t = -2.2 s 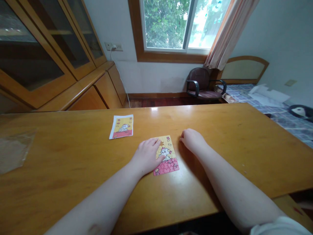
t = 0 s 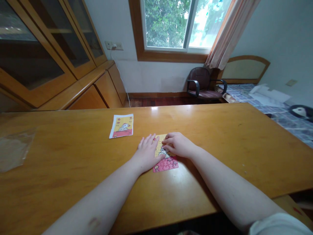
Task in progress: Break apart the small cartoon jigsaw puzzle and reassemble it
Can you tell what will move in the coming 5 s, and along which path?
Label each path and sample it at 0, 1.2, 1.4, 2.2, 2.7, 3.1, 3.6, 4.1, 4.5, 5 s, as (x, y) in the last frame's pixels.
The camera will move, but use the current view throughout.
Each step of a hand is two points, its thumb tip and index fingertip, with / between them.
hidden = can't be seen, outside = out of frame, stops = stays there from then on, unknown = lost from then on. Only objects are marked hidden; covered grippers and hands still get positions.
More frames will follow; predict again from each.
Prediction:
small yellow and pink cartoon jigsaw puzzle: (164, 152) (162, 142) (162, 137) (160, 133) stops
left hand: (164, 155)/(159, 138) (159, 148)/(156, 134) (157, 147)/(156, 134) (155, 141)/(153, 132) (158, 155)/(149, 137) unknown
right hand: (164, 147)/(162, 145) (164, 153)/(163, 135) (164, 146)/(163, 132) (163, 141)/(166, 125) (168, 153)/(176, 129) unknown

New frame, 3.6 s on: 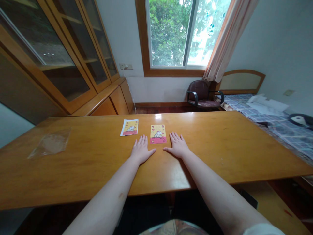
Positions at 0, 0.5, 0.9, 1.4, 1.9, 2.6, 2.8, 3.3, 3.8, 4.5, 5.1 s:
small yellow and pink cartoon jigsaw puzzle: (158, 134) (158, 134) (158, 134) (157, 135) (159, 133) (159, 134) (158, 136) (159, 132) (158, 132) (160, 126) (158, 128)
left hand: (156, 149)/(147, 137) (144, 128)/(146, 126) (155, 132)/(151, 125) (153, 130)/(152, 124) (153, 128)/(154, 123) (156, 134)/(157, 128) (155, 133)/(158, 131) (156, 129)/(157, 124) (154, 125)/(155, 126) (155, 127)/(154, 123) (156, 128)/(154, 122)
right hand: (163, 148)/(170, 134) (170, 125)/(171, 128) (158, 132)/(161, 124) (163, 130)/(161, 124) (163, 123)/(164, 121) (158, 134)/(157, 127) (161, 131)/(158, 130) (163, 126)/(159, 125) (160, 127)/(158, 127) (165, 121)/(164, 120) (159, 128)/(162, 120)

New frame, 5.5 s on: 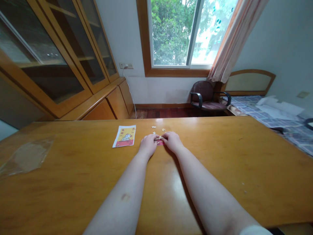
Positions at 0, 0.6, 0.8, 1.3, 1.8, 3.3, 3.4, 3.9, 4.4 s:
left hand: (156, 141)/(159, 138) (157, 135)/(157, 136) (158, 136)/(158, 136) (156, 136)/(158, 135) (158, 137)/(158, 136) (155, 135)/(157, 131) (155, 136)/(156, 131) (157, 135)/(156, 130) (158, 138)/(159, 130)
right hand: (162, 139)/(161, 138) (163, 134)/(163, 135) (163, 133)/(164, 136) (164, 133)/(163, 134) (163, 135)/(161, 135) (163, 135)/(163, 137) (164, 134)/(164, 136) (157, 145)/(155, 141) (159, 139)/(160, 138)

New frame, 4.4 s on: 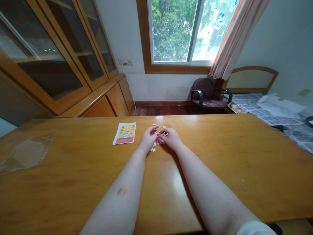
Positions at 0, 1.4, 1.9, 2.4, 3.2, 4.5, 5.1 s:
left hand: (158, 135)/(159, 127) (158, 138)/(159, 136) (159, 137)/(161, 131) (159, 134)/(160, 132) (155, 134)/(156, 133) (158, 134)/(159, 134) (163, 140)/(162, 136)
right hand: (159, 135)/(160, 135) (166, 131)/(165, 131) (160, 133)/(160, 131) (160, 134)/(161, 132) (166, 130)/(166, 130) (161, 133)/(162, 134) (168, 130)/(166, 130)

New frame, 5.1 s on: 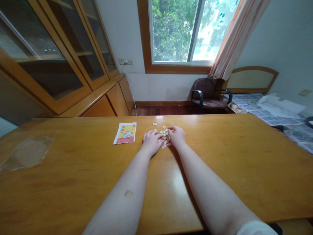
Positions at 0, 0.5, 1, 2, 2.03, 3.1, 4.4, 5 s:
left hand: (163, 140)/(163, 136) (161, 140)/(163, 139) (159, 138)/(159, 136) (160, 140)/(162, 139) (161, 141)/(162, 140) (166, 141)/(165, 138) (161, 133)/(160, 132) (159, 133)/(160, 134)
right hand: (169, 130)/(167, 130) (167, 132)/(164, 131) (162, 136)/(160, 134) (171, 129)/(168, 129) (172, 129)/(169, 129) (168, 131)/(167, 130) (163, 131)/(164, 129) (162, 133)/(163, 129)

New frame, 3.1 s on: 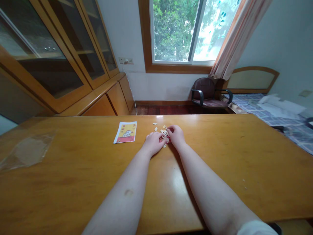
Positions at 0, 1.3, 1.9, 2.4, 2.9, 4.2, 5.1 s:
small yellow and pink cartoon jigsaw puzzle: (164, 136) (161, 138) (161, 140) (165, 134) (165, 134) (160, 140) (157, 138)
left hand: (166, 140)/(165, 138) (161, 132)/(160, 131) (159, 132)/(160, 133) (166, 143)/(166, 140) (166, 143)/(166, 140) (159, 131)/(160, 129) (150, 129)/(152, 128)
right hand: (168, 130)/(167, 130) (163, 131)/(164, 129) (162, 133)/(163, 129) (171, 126)/(170, 127) (172, 124)/(171, 127) (161, 133)/(161, 131) (158, 146)/(156, 144)

